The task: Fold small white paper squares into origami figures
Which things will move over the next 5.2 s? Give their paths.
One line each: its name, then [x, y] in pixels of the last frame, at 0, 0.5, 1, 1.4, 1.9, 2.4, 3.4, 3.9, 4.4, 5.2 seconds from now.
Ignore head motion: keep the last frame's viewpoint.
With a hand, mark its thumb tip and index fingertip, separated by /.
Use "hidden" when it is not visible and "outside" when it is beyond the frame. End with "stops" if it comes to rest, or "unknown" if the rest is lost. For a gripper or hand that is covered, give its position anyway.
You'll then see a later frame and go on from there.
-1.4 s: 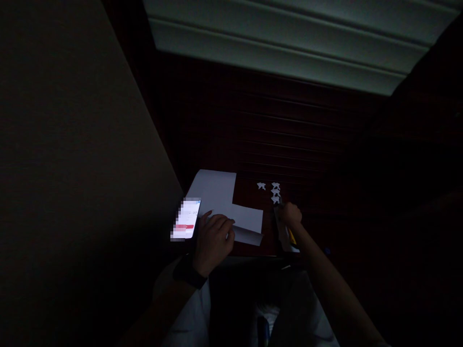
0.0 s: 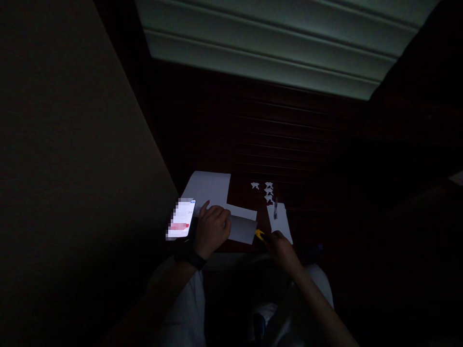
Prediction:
yellow utility knife: [263, 237] [263, 250] [259, 255] [257, 255] [258, 254] [259, 257] [256, 259] [255, 258] [258, 259] [258, 260]
left hand: [228, 219]/[234, 217] [244, 214]/[253, 203] [249, 235]/[255, 225] [250, 236]/[254, 224] [250, 236]/[255, 224] [250, 236]/[255, 224] [250, 235]/[255, 225] [239, 227]/[244, 216] [242, 232]/[245, 219] [247, 255]/[244, 225]
right hand: [270, 245]/[265, 235] [274, 259]/[265, 245] [267, 262]/[261, 250] [262, 262]/[258, 247] [264, 261]/[259, 247] [265, 265]/[260, 251] [263, 268]/[257, 252] [262, 266]/[257, 252] [264, 266]/[259, 253] [265, 268]/[260, 255]

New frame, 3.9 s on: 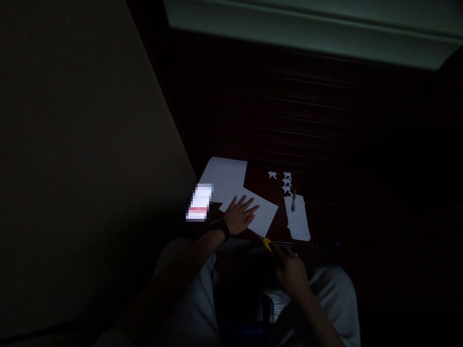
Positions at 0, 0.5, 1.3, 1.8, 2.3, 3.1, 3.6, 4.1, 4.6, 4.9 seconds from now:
left hand: [254, 214]/[260, 204] [257, 220]/[261, 207] [261, 243]/[259, 213] [265, 244]/[271, 224] [266, 240]/[273, 226] [253, 222]/[257, 209] unknown

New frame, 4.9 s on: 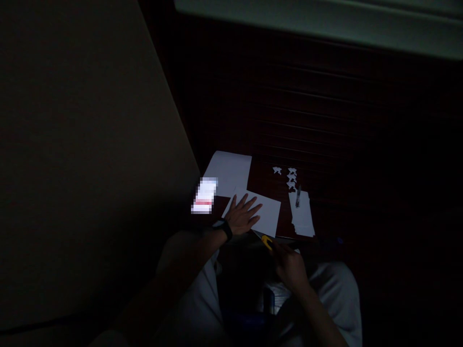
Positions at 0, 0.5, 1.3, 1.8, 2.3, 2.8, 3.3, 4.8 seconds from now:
yellow utility knife: [269, 245] [273, 245] [269, 245] [265, 244] [267, 244] [263, 243] [262, 245] [260, 241]
right hand: [275, 252]/[270, 239] [279, 253]/[274, 241] [273, 251]/[269, 240] [271, 252]/[268, 239] [272, 251]/[269, 239] [270, 251]/[266, 239] [266, 251]/[262, 238] [267, 248]/[263, 234]

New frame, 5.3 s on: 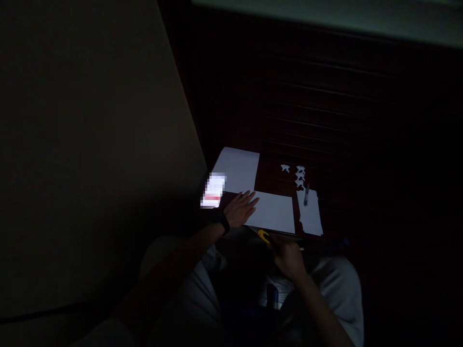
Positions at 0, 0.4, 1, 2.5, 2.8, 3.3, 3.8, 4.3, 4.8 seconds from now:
white paper sheet: [265, 210] [265, 210] [267, 210] [268, 210] [264, 212] [264, 200] [262, 210] stops
yellow utility knife: [266, 238] [263, 238] [264, 238] [323, 208] [315, 204] [312, 212] stops
left hand: [255, 210]/[260, 199] [255, 209]/[260, 199] [253, 207]/[260, 199] [272, 235]/[277, 215] [262, 228]/[269, 221] [249, 196]/[252, 200] unknown
right hand: [270, 244]/[267, 232] [269, 244]/[266, 232] [269, 245]/[265, 233] [321, 210]/[324, 214] [311, 207]/[317, 210] [301, 199]/[297, 198] [280, 204]/[284, 208] [278, 208]/[282, 212] [279, 206]/[284, 213]

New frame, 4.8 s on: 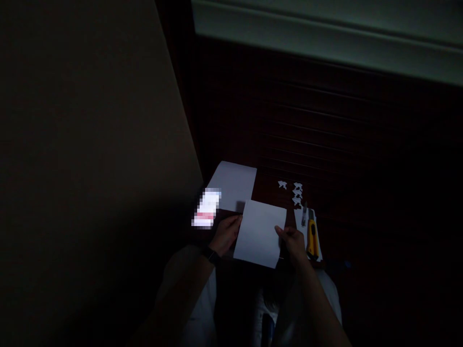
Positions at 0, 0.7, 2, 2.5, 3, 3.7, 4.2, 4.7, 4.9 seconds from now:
white paper sheet: [260, 233] [259, 232] [227, 219] [214, 236] [244, 240] [274, 243] [280, 189] [273, 180] [270, 179]
white paper sheet: hidden [263, 232] [271, 224] [243, 191] [236, 204] stops
left hand: [243, 217]/[248, 218] [245, 223]/[244, 216] [206, 217]/[209, 216] [183, 246]/[189, 248] [222, 243]/[226, 240] [250, 202]/[253, 201] [267, 196]/[270, 193] [260, 178]/[264, 178] [257, 172]/[261, 173]
right hand: [278, 229]/[283, 236] [282, 228]/[283, 234] [290, 220]/[288, 221] [258, 184]/[259, 184] [267, 241]/[263, 231] [290, 246]/[287, 235] [294, 194]/[291, 193] [287, 187]/[287, 183] [286, 187]/[285, 183]

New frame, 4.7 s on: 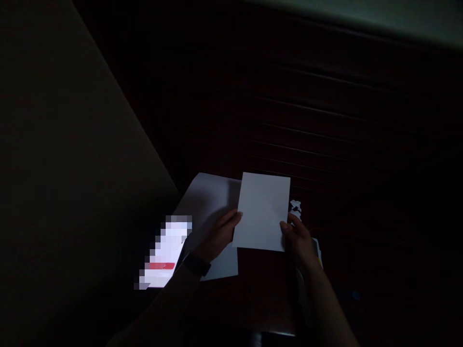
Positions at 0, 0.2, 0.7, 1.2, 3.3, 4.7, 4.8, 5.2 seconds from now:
white paper sheet: [263, 212] [259, 210] [256, 220] [255, 224] [256, 232] [252, 227] [258, 221] [264, 211]
left hand: [242, 215]/[249, 210] [238, 204]/[247, 201] [240, 209]/[245, 201] [239, 207]/[245, 199] [232, 206]/[244, 217] [238, 206]/[241, 203] [243, 213]/[247, 206] [241, 221]/[246, 217]
right hand: [285, 224]/[283, 214] [282, 222]/[280, 213] [284, 224]/[285, 204] [282, 223]/[276, 211] [280, 222]/[286, 222] [273, 228]/[272, 217] [278, 222]/[279, 212] [288, 222]/[289, 211]

